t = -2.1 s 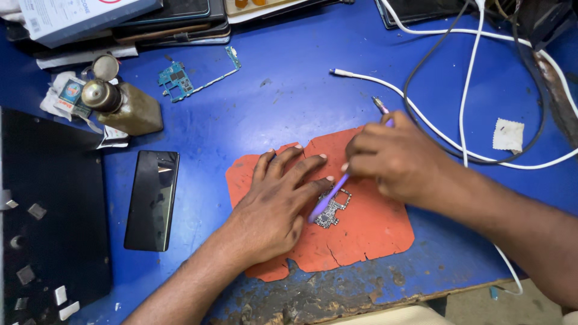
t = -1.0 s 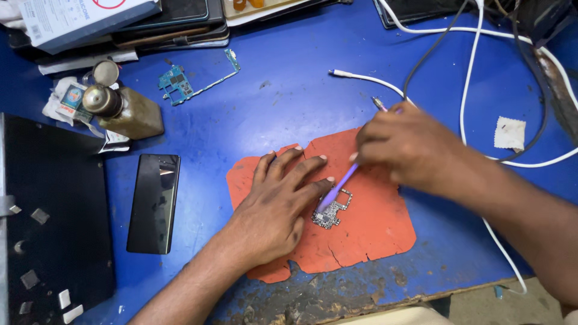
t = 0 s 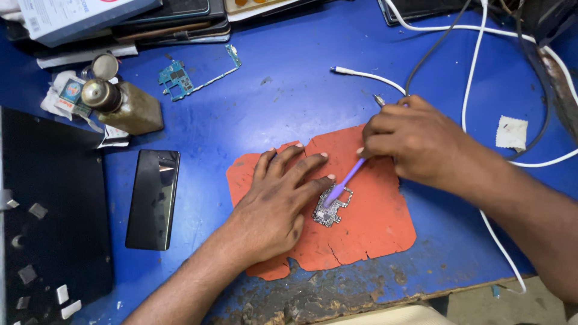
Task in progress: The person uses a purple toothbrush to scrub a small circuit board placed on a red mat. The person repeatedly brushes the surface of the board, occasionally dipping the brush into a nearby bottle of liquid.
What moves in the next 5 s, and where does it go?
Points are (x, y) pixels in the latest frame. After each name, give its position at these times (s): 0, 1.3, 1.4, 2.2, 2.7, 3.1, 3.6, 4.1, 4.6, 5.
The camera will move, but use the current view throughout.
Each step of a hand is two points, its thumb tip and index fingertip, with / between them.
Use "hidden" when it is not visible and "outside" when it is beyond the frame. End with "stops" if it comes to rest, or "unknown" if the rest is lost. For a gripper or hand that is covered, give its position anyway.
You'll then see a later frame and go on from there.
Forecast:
purple toothbrush: (349, 176) (338, 180) (331, 190) (345, 175) (339, 192) (352, 175) (341, 198) (350, 185) (349, 189) (350, 178)
right hand: (383, 160)/(364, 159) (382, 167)/(354, 159) (381, 168)/(358, 165) (387, 168)/(358, 159) (382, 174)/(359, 169) (383, 157)/(364, 157) (391, 176)/(364, 171) (390, 170)/(359, 164) (384, 174)/(361, 169) (387, 160)/(366, 159)

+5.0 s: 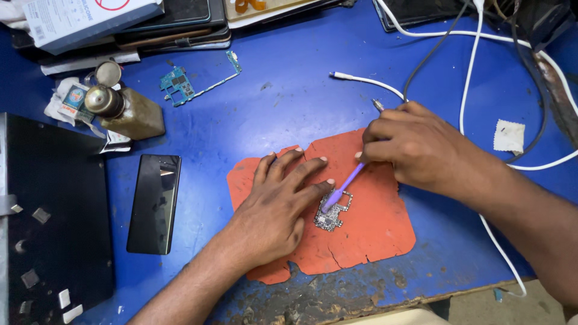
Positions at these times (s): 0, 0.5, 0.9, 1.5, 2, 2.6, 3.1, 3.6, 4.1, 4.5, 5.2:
purple toothbrush: (349, 181) (334, 200) (346, 178) (342, 185) (334, 197) (342, 181) (342, 185) (332, 205) (350, 181) (337, 204) (339, 206)
right hand: (386, 163)/(364, 163) (380, 175)/(357, 174) (384, 168)/(358, 162) (385, 171)/(359, 166) (378, 176)/(357, 170) (383, 169)/(357, 164) (388, 173)/(358, 168) (376, 177)/(353, 175) (388, 164)/(362, 161) (385, 179)/(358, 172) (386, 178)/(362, 177)

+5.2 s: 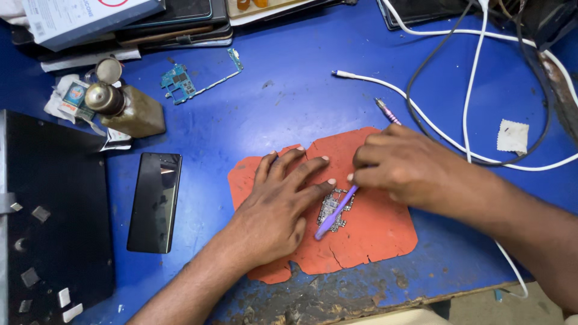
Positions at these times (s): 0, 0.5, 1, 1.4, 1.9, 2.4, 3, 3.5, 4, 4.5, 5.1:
purple toothbrush: (340, 207) (352, 188) (349, 200) (357, 185) (335, 202) (347, 184) (353, 181) (337, 209) (354, 185) (339, 210) (343, 209)
right hand: (388, 179)/(363, 178) (393, 174)/(363, 168) (392, 185)/(364, 177) (391, 167)/(366, 167) (383, 178)/(357, 174) (391, 180)/(362, 168) (389, 166)/(364, 165) (382, 182)/(361, 181) (391, 169)/(364, 166) (387, 184)/(364, 182) (389, 187)/(363, 178)

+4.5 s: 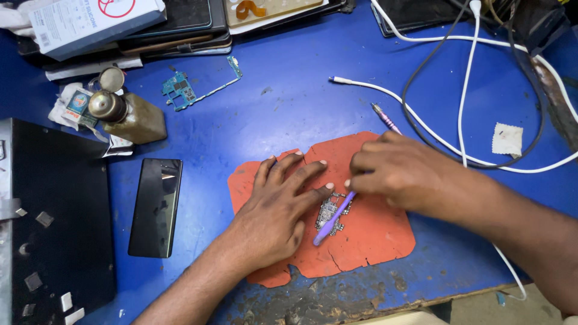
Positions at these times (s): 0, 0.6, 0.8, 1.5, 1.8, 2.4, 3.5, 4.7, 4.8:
purple toothbrush: (338, 213) (341, 212) (353, 191) (341, 195) (338, 198) (341, 190) (337, 197) (365, 153) (362, 154)
small silver and black circuit board: (332, 217) (332, 217) (333, 217) (331, 218) (333, 218) (332, 218) (335, 217) (354, 197) (356, 198)
left hand: (292, 223)/(327, 190) (293, 222)/(327, 190) (293, 222)/(329, 190) (295, 220)/(328, 191) (294, 223)/(328, 190) (296, 222)/(329, 189) (293, 223)/(328, 189) (331, 211)/(330, 183) (339, 211)/(345, 180)
right hand: (385, 187)/(361, 185) (387, 190)/(361, 181) (392, 175)/(359, 172) (383, 181)/(361, 174) (385, 184)/(356, 175) (383, 182)/(353, 172) (378, 187)/(354, 178) (402, 137)/(389, 129) (400, 138)/(385, 131)

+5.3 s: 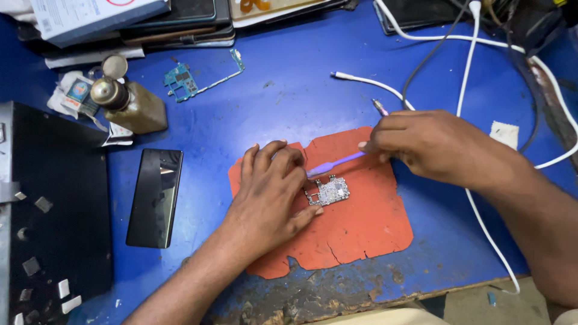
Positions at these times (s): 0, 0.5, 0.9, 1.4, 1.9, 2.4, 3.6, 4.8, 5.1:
purple toothbrush: (343, 161) (350, 178) (346, 183) (349, 186) (336, 188) (354, 176) (353, 188) (355, 187) (355, 183)
left hand: (316, 213)/(303, 176) (315, 218)/(302, 183) (313, 216)/(301, 189) stops
right hand: (393, 150)/(374, 149) (378, 178)/(379, 176) (383, 189)/(371, 179) (385, 190)/(376, 186) (389, 186)/(377, 178) (387, 182)/(376, 172) (391, 193)/(383, 191) (387, 190)/(380, 190) (387, 187)/(378, 185)

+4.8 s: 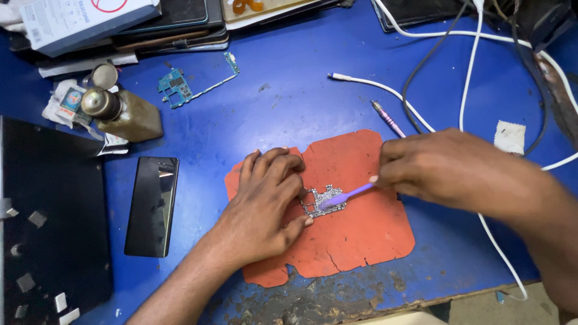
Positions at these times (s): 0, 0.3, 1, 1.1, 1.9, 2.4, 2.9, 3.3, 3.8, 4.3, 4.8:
purple toothbrush: (353, 192) (353, 188) (335, 193) (339, 192) (340, 189) (353, 187) (332, 199) (348, 195) (336, 202) (349, 200) (352, 199)
right hand: (386, 195)/(379, 195) (386, 192)/(377, 189) (395, 193)/(382, 185) (396, 199)/(390, 194) (398, 191)/(389, 185) (384, 191)/(381, 193) (391, 199)/(377, 191) (391, 201)/(388, 203) (395, 202)/(389, 195) (397, 200)/(382, 199) (388, 206)/(374, 199)

